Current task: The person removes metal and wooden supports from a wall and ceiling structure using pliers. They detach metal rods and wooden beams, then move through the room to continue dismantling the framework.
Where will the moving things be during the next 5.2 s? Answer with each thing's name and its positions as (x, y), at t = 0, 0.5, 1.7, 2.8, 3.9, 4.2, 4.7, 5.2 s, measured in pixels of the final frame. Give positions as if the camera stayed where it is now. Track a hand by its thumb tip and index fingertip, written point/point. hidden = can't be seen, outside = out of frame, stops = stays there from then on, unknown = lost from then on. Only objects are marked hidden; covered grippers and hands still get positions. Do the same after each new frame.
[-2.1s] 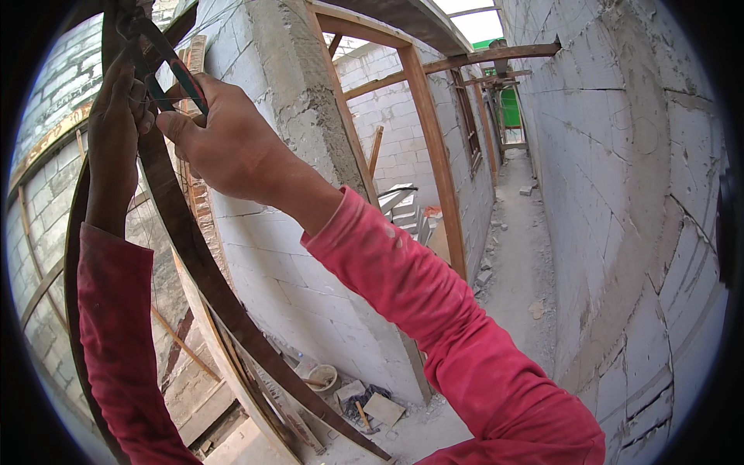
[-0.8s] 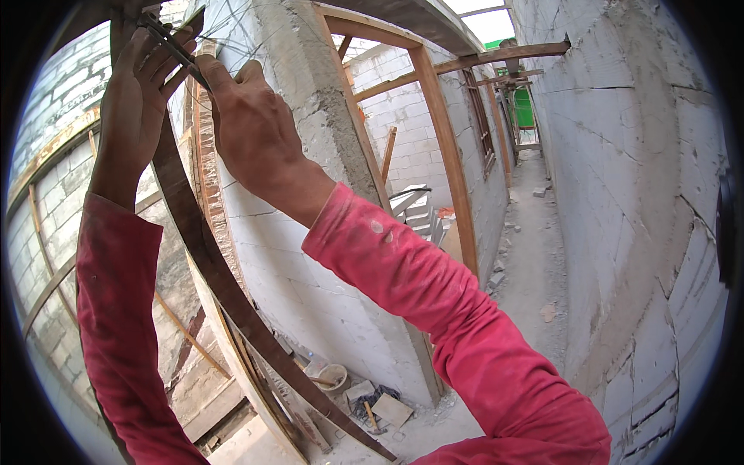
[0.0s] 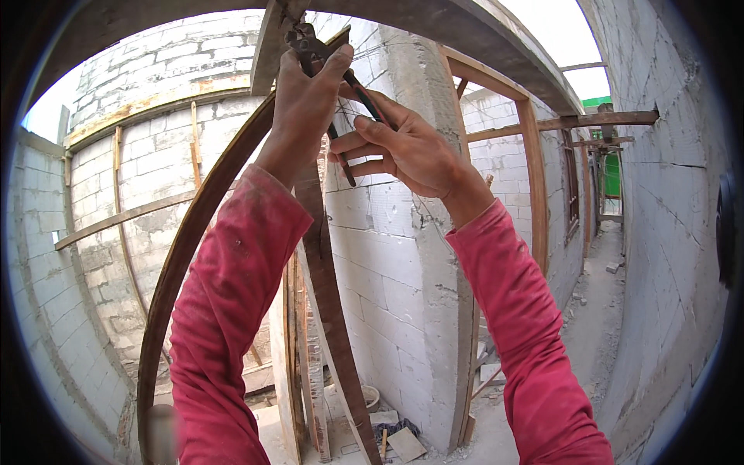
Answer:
pincers with red and green handles: (330, 84) (327, 80) (340, 99) (335, 101) (331, 116) (305, 115) (289, 159) (278, 195)
thin tie wire with loose strands: (349, 64) (366, 63) hidden (361, 88) (367, 106) (371, 67) hidden hidden
left hand: (349, 51)/(331, 57) (344, 30)/(343, 52) (316, 10)/(327, 25) (290, 8)/(320, 8) (293, 38)/(333, 63) (303, 42)/(323, 68) unknown
right hand: (362, 116)/(344, 97) (342, 147)/(356, 90) (369, 153)/(375, 105) (378, 159)/(368, 135) (421, 147)/(408, 148) (463, 105)/(438, 107) unknown

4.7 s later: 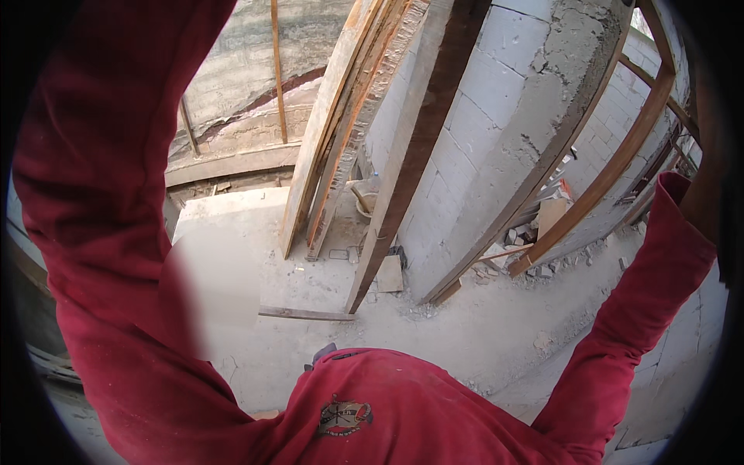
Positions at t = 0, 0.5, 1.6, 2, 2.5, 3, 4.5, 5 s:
pincers with red and green handles: hidden outside hidden outside outside (219, 32) (83, 42) hidden

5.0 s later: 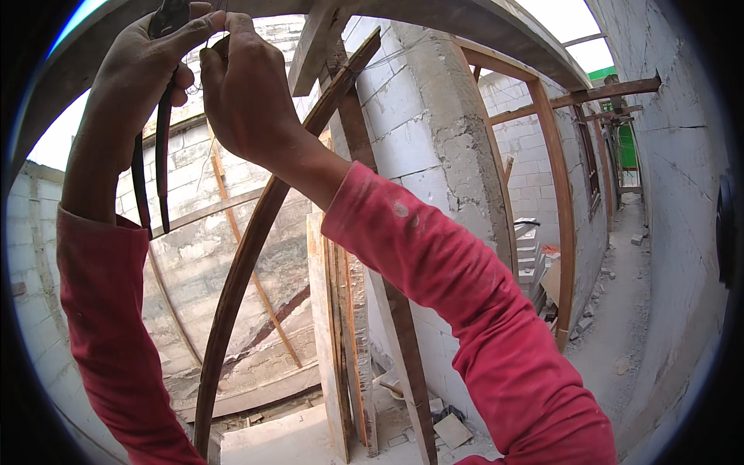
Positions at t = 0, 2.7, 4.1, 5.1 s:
pincers with red and green handles: (159, 99) hidden (453, 449) (564, 339)

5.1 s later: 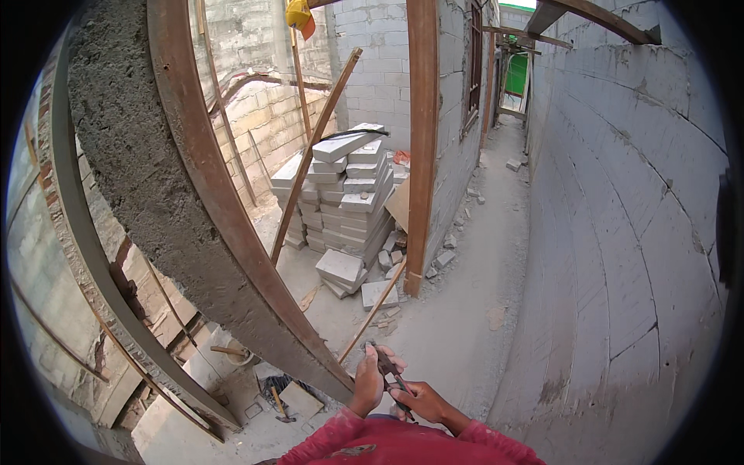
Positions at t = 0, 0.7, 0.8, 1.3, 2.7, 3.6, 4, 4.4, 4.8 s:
pincers with red and green handles: (392, 374) (456, 199) (467, 164) (497, 20) outside (483, 5) (485, 9) (480, 6) (485, 12)
dark twisted tie wire: hidden hidden (481, 11) (481, 11) outside (497, 2) (499, 3) (495, 3) (502, 3)
left hand: (365, 346)/(390, 354) (450, 172)/(459, 183) (459, 139)/(463, 145) (483, 7)/outside outside outside stops
right hand: (393, 392)/(385, 394) (466, 215)/(452, 212) (476, 179)/(463, 173) (492, 31)/(492, 23) (464, 20)/(476, 10) (478, 21)/(483, 17) (486, 25)/(485, 22) (471, 23)/(473, 22) (493, 25)/(478, 22)

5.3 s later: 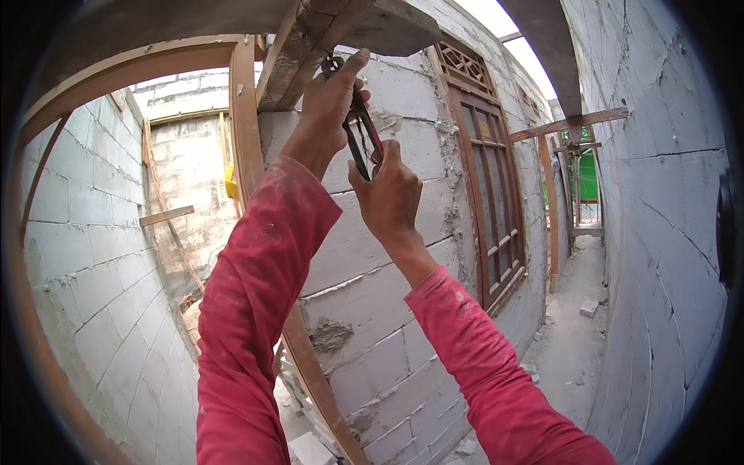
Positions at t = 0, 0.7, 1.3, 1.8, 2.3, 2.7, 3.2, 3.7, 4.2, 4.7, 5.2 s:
pincers with red and green handles: (353, 114) (344, 121) (331, 119) (344, 117) (355, 114) (361, 125) (353, 117) (358, 132) (351, 116) (338, 119) (333, 117)
dark twisted tie wire: (337, 74) (333, 60) (326, 57) (333, 58) (337, 63) (334, 64) (338, 66) (346, 84) (331, 67) (329, 61) (330, 59)
left hand: (356, 60)/(352, 76) (366, 74)/(340, 83) (354, 77)/(327, 82) (359, 68)/(352, 88) (354, 60)/(361, 82) (364, 63)/(355, 83) (354, 67)/(358, 82) (355, 67)/(346, 83) (360, 72)/(354, 87) (363, 86)/(328, 87) (356, 93)/(321, 84)
right hand: (353, 171)/(374, 158) (353, 150)/(343, 125) (344, 139)/(328, 114) (325, 163)/(350, 144) (360, 158)/(364, 147) (373, 172)/(415, 125) (351, 162)/(356, 169) (361, 142)/(352, 160) (364, 151)/(372, 134) (355, 142)/(334, 129) (359, 138)/(331, 119)

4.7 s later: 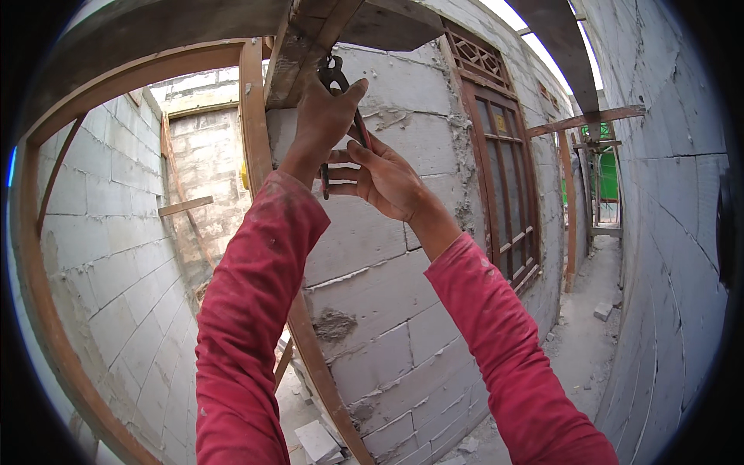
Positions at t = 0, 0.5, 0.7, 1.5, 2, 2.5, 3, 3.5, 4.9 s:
pincers with red and green handles: (341, 116) (335, 115) (327, 113) (354, 118) (358, 110) (337, 113) (350, 102) (345, 113) (337, 124)
left hand: (364, 84)/(333, 85) (357, 91)/(325, 83) (356, 94)/(321, 85) (348, 60)/(353, 80) (370, 68)/(369, 90) (348, 78)/(349, 101) (361, 69)/(366, 90) (362, 84)/(355, 93) (346, 85)/(347, 98)
right hand: (355, 139)/(336, 126) (359, 136)/(333, 117) (350, 134)/(323, 120) (357, 151)/(376, 125) (374, 155)/(383, 115) (316, 140)/(348, 117) (343, 130)/(353, 112) (354, 118)/(336, 115) (346, 126)/(331, 122)

